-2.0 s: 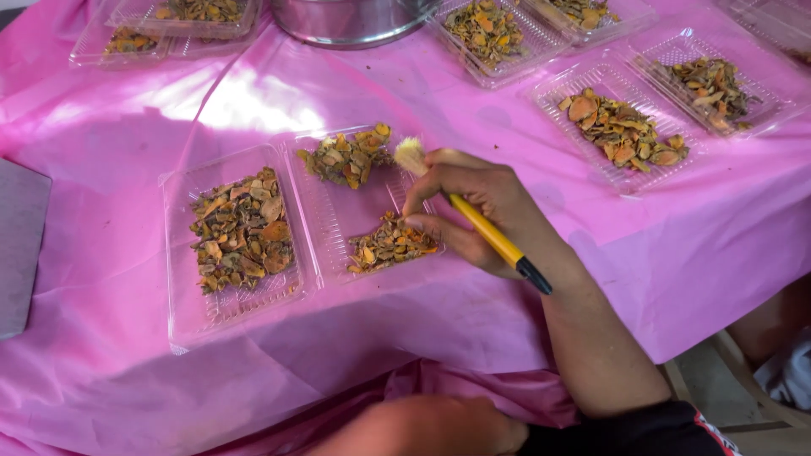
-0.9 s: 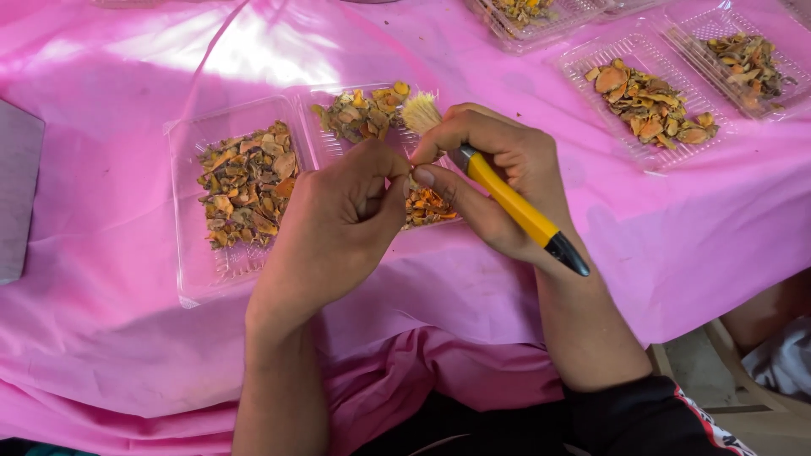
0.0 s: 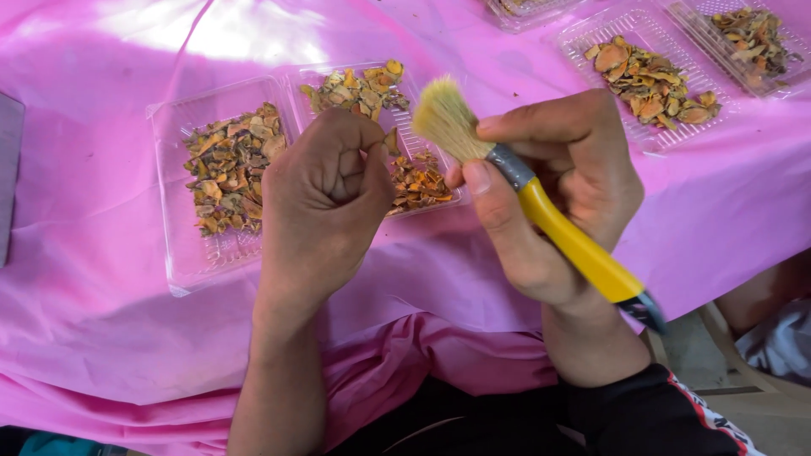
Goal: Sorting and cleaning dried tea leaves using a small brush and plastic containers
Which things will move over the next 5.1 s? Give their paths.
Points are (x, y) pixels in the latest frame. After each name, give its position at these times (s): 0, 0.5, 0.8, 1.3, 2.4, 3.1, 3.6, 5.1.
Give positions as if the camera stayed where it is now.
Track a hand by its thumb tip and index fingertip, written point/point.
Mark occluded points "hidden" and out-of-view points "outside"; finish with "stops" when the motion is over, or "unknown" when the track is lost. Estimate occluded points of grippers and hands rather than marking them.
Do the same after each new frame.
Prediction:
yellow-handled brush: (537, 205) (476, 180) (516, 174) (509, 183) (575, 174) (447, 144) (408, 82) (405, 175)
small brown dried piece: (392, 141) (407, 153) (424, 156) (416, 168) hidden hidden hidden hidden
left hand: (381, 155)/(378, 180) (396, 153)/(388, 185) (409, 160)/(407, 185) (407, 195)/(399, 203) (323, 82)/(329, 104) (327, 186)/(342, 188) (323, 195)/(337, 190) (310, 232)/(350, 215)
right hand: (460, 172)/(481, 141) (422, 157)/(423, 136) (436, 156)/(432, 143) (422, 174)/(424, 160) (504, 143)/(520, 130) (409, 137)/(377, 108) (362, 127)/(364, 118) (383, 188)/(367, 189)

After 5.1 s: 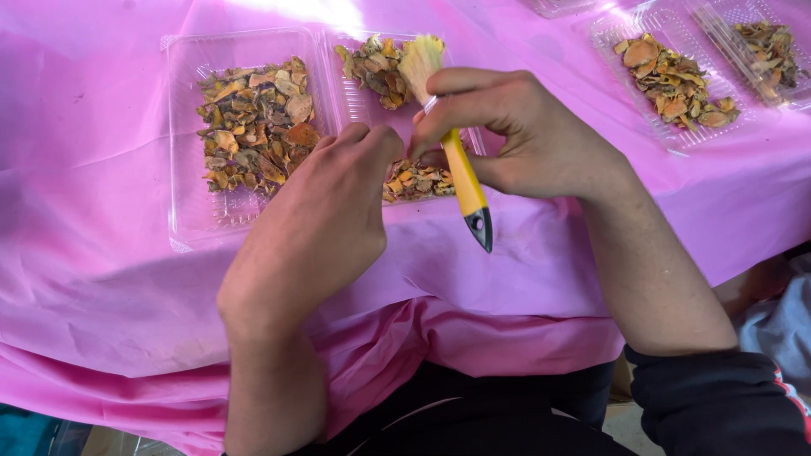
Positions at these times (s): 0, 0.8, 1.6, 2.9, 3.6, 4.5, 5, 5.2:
yellow-handled brush: (454, 147) (488, 140) (592, 194) (549, 159) (549, 161) (643, 201) (569, 147) (530, 150)
small tan dried piece: (407, 161) (440, 145) (437, 154) (483, 138) (482, 148) (405, 64) hidden hidden
left hand: (342, 201)/(386, 186) (418, 142)/(423, 156) (422, 174)/(417, 189) (473, 163)/(483, 169) (470, 164)/(472, 180) (392, 105)/(401, 106) (376, 73)/(381, 99) (375, 119)/(381, 130)
right hand: (426, 160)/(412, 159) (437, 151)/(441, 142) (570, 171)/(575, 99) (490, 143)/(488, 132) (492, 139)/(492, 133) (576, 153)/(578, 144) (517, 134)/(496, 135) (468, 162)/(463, 155)

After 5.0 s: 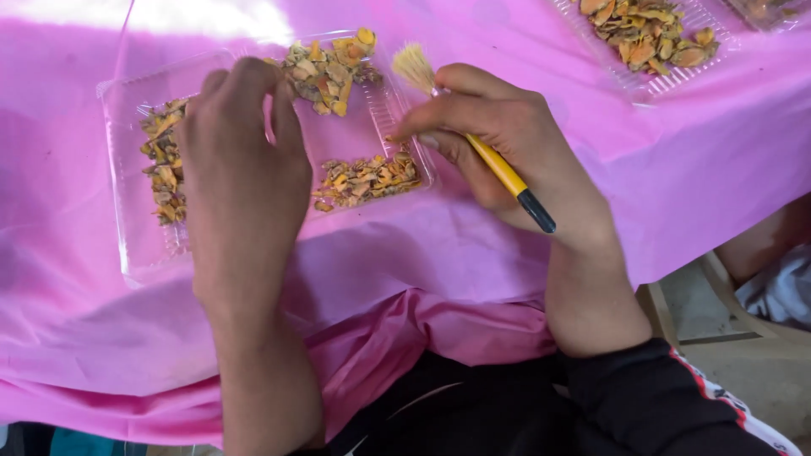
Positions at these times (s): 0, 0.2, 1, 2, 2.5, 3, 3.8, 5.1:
yellow-handled brush: (476, 143) (445, 149) (436, 136) (503, 188) (414, 166) (404, 59) (418, 127) (481, 243)
small yellow dried piece: hidden hidden (358, 165) (352, 153) (337, 163) hidden hidden hidden
small olive dried piece: hidden hidden hidden hidden hidden hidden (338, 165) (308, 159)
left hand: (277, 98)/(288, 123) (287, 143)/(297, 152) (353, 180)/(351, 191) (347, 172)/(356, 196) (329, 174)/(332, 206) (318, 193)/(307, 220) (332, 184)/(327, 199) (303, 172)/(296, 204)
right hand: (419, 139)/(399, 142) (385, 172)/(379, 165) (360, 162)/(360, 156) (446, 167)/(437, 139) (355, 168)/(345, 148) (404, 70)/(347, 91) (338, 168)/(347, 153) (413, 206)/(397, 188)

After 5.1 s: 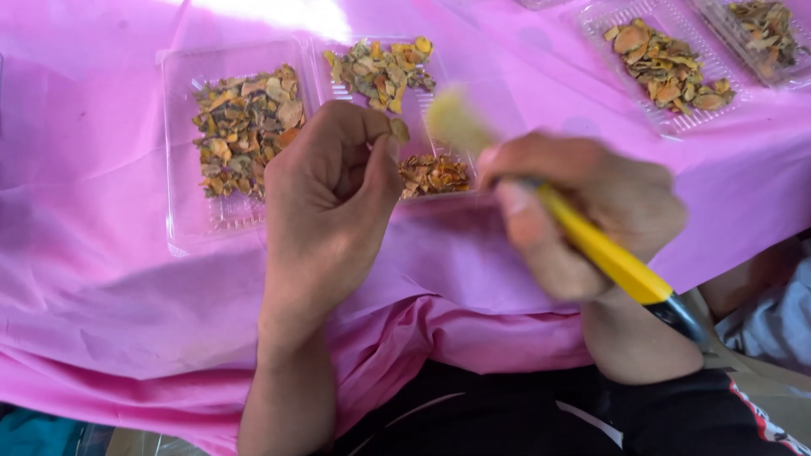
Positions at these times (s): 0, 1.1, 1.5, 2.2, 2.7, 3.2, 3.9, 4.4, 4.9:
yellow-handled brush: (570, 222) (569, 180) (577, 208) (447, 45) (429, 145) (420, 140) (482, 140) (552, 210) (473, 176)
small olive dried piece: (399, 129) (426, 143) (416, 133) hidden hidden hidden hidden hidden hidden
small orange-brown dried piece: hidden hidden hidden hidden hidden (360, 170) (399, 146) (388, 143) (401, 159)
left hand: (388, 143)/(383, 172) (415, 170)/(401, 188) (399, 167)/(398, 177) (388, 188)/(373, 185) (373, 219)/(360, 218) (379, 208)/(362, 208) (394, 164)/(387, 180) (383, 157)/(372, 172) (399, 151)/(392, 177)
right hand: (505, 183)/(487, 165) (520, 161)/(542, 76) (515, 194)/(505, 154) (384, 58)/(399, 72) (372, 170)/(378, 169) (354, 174)/(373, 169) (408, 147)/(409, 135) (479, 198)/(489, 148) (411, 162)/(408, 145)

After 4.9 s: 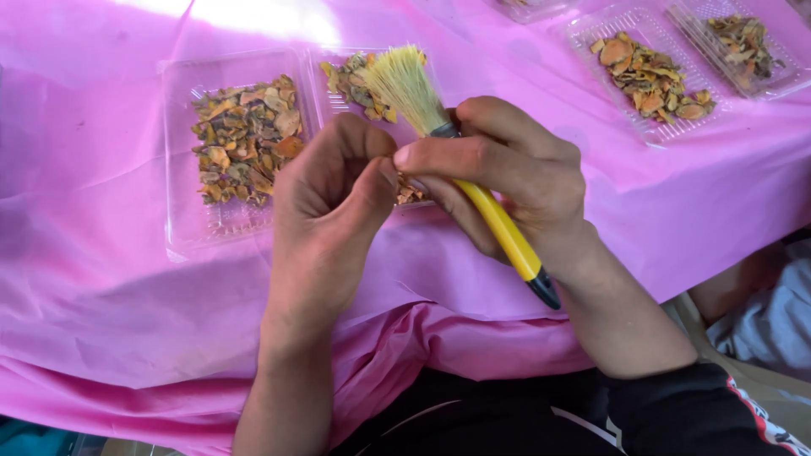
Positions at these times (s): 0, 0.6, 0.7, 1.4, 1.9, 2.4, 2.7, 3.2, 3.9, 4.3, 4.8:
yellow-handled brush: (466, 181) (500, 163) (504, 163) (540, 247) (481, 154) (496, 132) (502, 122) (488, 135) (492, 141) (557, 193) (564, 217)
small orange-brown dried piece: (397, 165) (412, 155) (413, 154) (381, 154) (391, 141) hidden hidden hidden hidden hidden hidden
narrow yellow dried piece: hidden hidden hidden hidden hidden hidden hidden (422, 160) (402, 151) (393, 143) (394, 144)
left hand: (395, 157)/(388, 182) (407, 169)/(401, 179) (407, 168)/(405, 173) (379, 166)/(374, 183) (378, 158)/(372, 175) (389, 190)/(373, 205) (378, 186)/(366, 209) (377, 178)/(364, 208) (401, 165)/(388, 199) (379, 159)/(366, 191) (384, 156)/(376, 189)
right hand: (406, 168)/(403, 151) (425, 151)/(428, 137) (424, 148)/(428, 137) (456, 200)/(459, 165) (412, 141)/(410, 126) unknown

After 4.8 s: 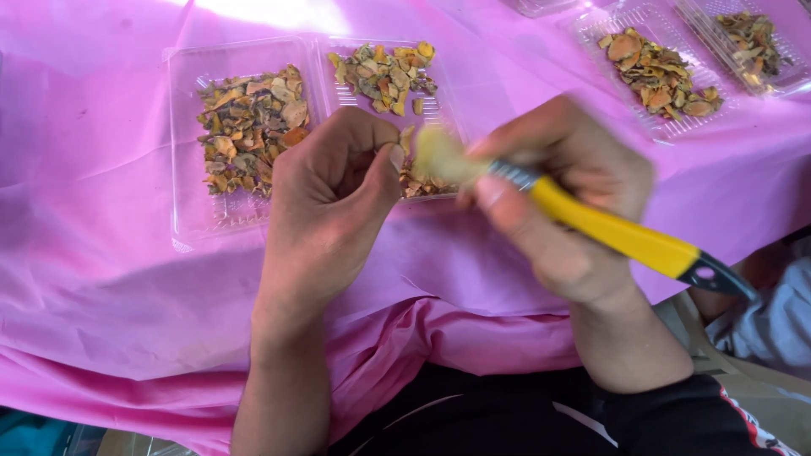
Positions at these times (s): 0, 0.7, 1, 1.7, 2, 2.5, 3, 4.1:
yellow-handled brush: (577, 213) (489, 174) (522, 177) (594, 186) (560, 210) (556, 223) (493, 90) (487, 146)
narrow yellow dried piece: (405, 138) (417, 151) (428, 158) (416, 148) (402, 135) (398, 133) hidden hidden
left hand: (394, 151)/(386, 184) (410, 165)/(405, 191) (405, 175)/(418, 186) (405, 165)/(388, 187) (394, 153)/(379, 177) (388, 161)/(379, 178) (385, 155)/(373, 163) (395, 214)/(396, 236)
right hand: (479, 178)/(484, 155) (419, 165)/(429, 136) (444, 159)/(440, 147) (522, 129)/(553, 112) (486, 161)/(504, 149) (473, 163)/(475, 167) (397, 80)/(418, 93) (450, 181)/(449, 175)

